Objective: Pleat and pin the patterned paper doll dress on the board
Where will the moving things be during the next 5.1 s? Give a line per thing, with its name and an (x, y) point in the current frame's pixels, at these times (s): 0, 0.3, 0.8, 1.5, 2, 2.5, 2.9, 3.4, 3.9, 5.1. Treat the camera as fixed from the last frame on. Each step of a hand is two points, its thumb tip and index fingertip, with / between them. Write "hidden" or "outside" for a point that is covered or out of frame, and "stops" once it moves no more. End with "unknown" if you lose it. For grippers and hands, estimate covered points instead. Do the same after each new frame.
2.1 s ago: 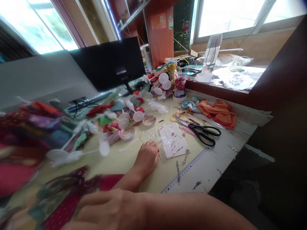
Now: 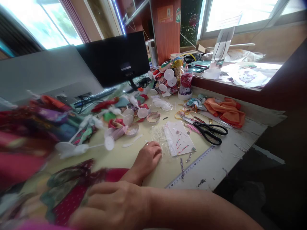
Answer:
pink applicator pen: (29, 226) (44, 227) (50, 226) (83, 195) (79, 212) (78, 213) (79, 209) (80, 210) (84, 206) (93, 208)
left hand: (160, 154)/(163, 155) (161, 156)/(163, 157) (159, 153)/(161, 150) (82, 179)/(89, 173) (61, 197)/(74, 185) (52, 196)/(67, 186) (57, 197)/(71, 190) (61, 197)/(75, 188) (62, 197)/(76, 190) (80, 195)/(90, 193)
right hand: outside outside outside (89, 199)/(68, 199) (91, 211)/(67, 221) (92, 212)/(65, 224) (93, 212)/(65, 223) (94, 211)/(67, 223) (98, 207)/(73, 216) (95, 206)/(93, 212)

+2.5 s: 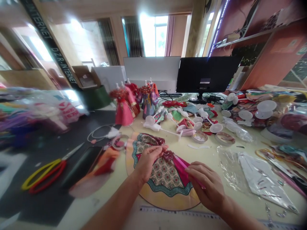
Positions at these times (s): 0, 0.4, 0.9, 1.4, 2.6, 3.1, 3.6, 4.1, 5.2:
pink applicator pen: (188, 171) (186, 168) (185, 169) (185, 169) (188, 175) (186, 177) (186, 175) stops
left hand: (162, 147)/(167, 147) (165, 149)/(170, 151) (167, 151)/(172, 152) (168, 152)/(173, 153) (170, 158)/(173, 162) (171, 163)/(174, 166) stops
right hand: (192, 177)/(186, 171) (190, 177)/(183, 170) (191, 178)/(183, 171) (191, 177)/(183, 169) (189, 174)/(188, 178) (187, 176)/(186, 180) (186, 176)/(185, 179) stops

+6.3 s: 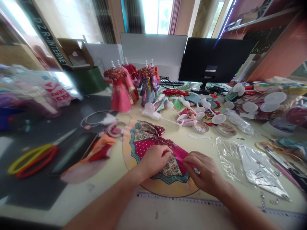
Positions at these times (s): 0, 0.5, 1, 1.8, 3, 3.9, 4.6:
pink applicator pen: (186, 163) (187, 164) (188, 167) (188, 168) (188, 169) (189, 169) (196, 164)
left hand: (170, 152)/(173, 156) (170, 152)/(172, 156) (170, 156)/(172, 160) (169, 161)/(170, 166) (171, 164)/(170, 168) (174, 174)/(172, 180) (174, 175)/(174, 178)
right hand: (187, 164)/(184, 165) (189, 166)/(186, 167) (188, 168)/(188, 171) (187, 168)/(187, 171) (187, 169)/(186, 171) (187, 168)/(187, 172) (192, 162)/(191, 167)

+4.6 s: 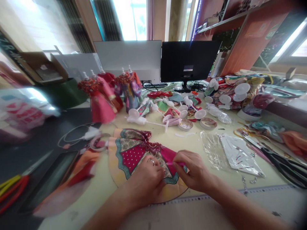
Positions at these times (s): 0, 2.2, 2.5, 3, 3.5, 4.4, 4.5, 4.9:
pink applicator pen: (180, 164) (267, 144) (260, 146) hidden hidden (263, 147) (265, 147) (277, 144)
left hand: (163, 179)/(163, 183) (220, 186)/(227, 185) (254, 188)/(250, 173) (251, 189)/(245, 171) (252, 191)/(245, 172) (252, 190)/(245, 173) (252, 190)/(245, 173) (251, 188)/(248, 171)
right hand: (175, 163)/(176, 168) (266, 137)/(265, 132) (258, 140)/(258, 135) unknown

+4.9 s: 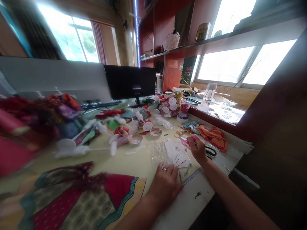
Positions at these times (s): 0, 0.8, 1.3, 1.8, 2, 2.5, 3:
pink applicator pen: (191, 140) (141, 182) (96, 212) (94, 212) (94, 213) stops
left hand: (183, 183)/(180, 168) (94, 190)/(100, 185) (82, 210)/(84, 213) (86, 214)/(83, 222) (87, 213)/(83, 222) (89, 213)/(86, 221) (90, 212)/(85, 219)
right hand: (187, 138)/(187, 134) (145, 180)/(143, 183) (97, 209)/(96, 214) (98, 211)/(93, 215) (98, 211)/(93, 216) (96, 213)/(92, 217) (94, 213)/(93, 217)

